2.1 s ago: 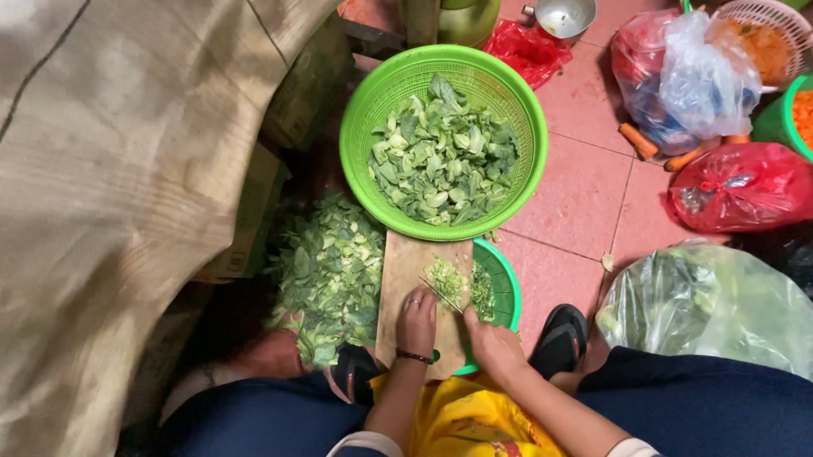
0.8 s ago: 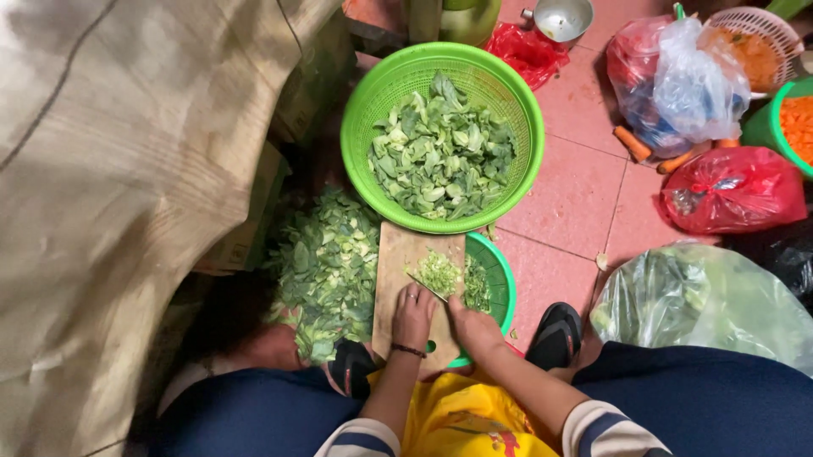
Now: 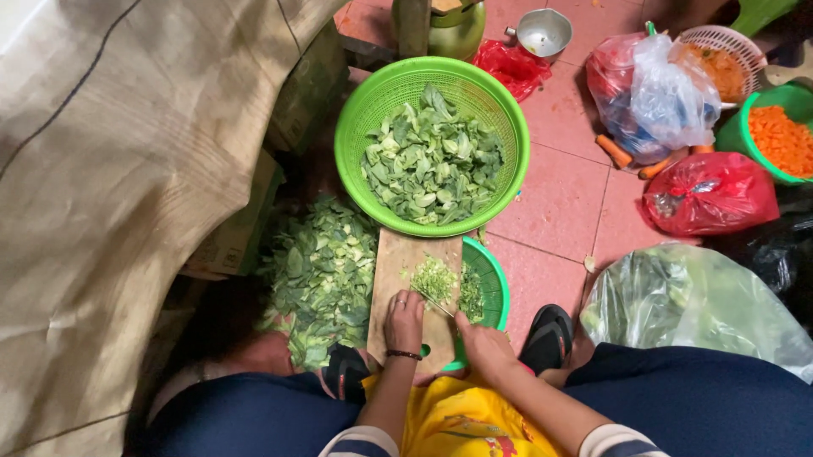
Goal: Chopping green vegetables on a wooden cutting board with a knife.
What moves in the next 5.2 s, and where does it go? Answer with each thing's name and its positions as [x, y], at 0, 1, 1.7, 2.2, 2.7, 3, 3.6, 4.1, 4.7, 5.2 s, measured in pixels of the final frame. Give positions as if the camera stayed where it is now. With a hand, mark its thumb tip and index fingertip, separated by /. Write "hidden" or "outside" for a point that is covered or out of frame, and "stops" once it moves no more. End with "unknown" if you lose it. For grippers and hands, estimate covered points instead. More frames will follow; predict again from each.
right hand: [470, 336]/[466, 325] [469, 339]/[462, 323] [474, 349]/[471, 336] [477, 347]/[475, 335] [478, 346]/[474, 335] [469, 339]/[462, 326] [469, 348]/[468, 334] [480, 354]/[473, 340] [478, 355]/[472, 342] [472, 350]/[466, 337]

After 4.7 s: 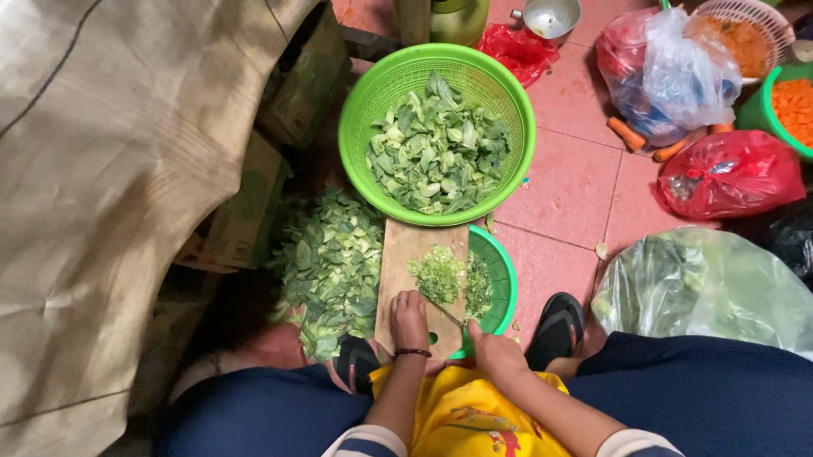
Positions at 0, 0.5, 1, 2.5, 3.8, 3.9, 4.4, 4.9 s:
kitchen knife: [451, 316] [447, 316] [441, 304] [444, 312] [517, 277] [514, 279] [505, 287] hidden
pile of chopped greens: [438, 273] [438, 273] [438, 273] [438, 273] [450, 272] [465, 276] [476, 280] [479, 282]
left hand: [422, 302]/[419, 297] [422, 305]/[417, 299] [422, 299]/[420, 295] [412, 301]/[411, 298] [436, 264]/[436, 245] [450, 265]/[452, 248] [466, 270]/[462, 247] [470, 281]/[471, 257]
right hand: [483, 345]/[478, 333] [478, 340]/[471, 328] [464, 340]/[463, 323] [472, 339]/[467, 326] [543, 311]/[542, 304] [536, 312]/[537, 304] [521, 311]/[526, 308] [480, 320]/[482, 322]

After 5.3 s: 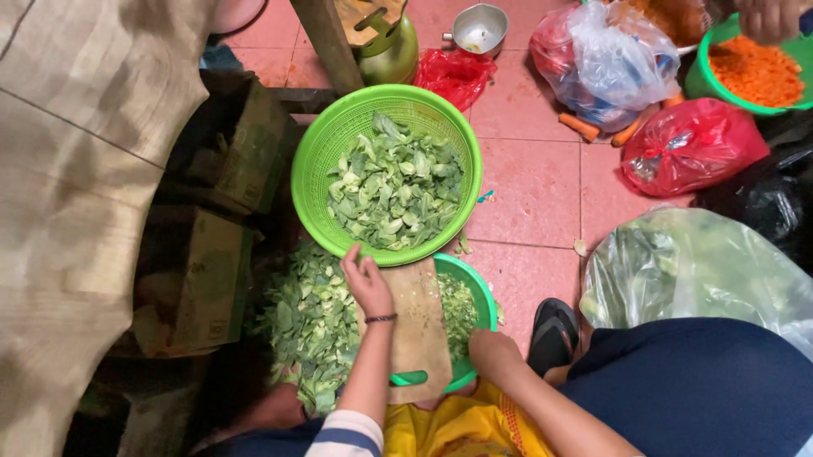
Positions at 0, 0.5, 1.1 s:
left hand: [370, 258]/[360, 245] [367, 199]/[340, 182] [377, 214]/[364, 187]
right hand: [481, 345]/[482, 344] [497, 347]/[500, 338] [489, 355]/[488, 347]

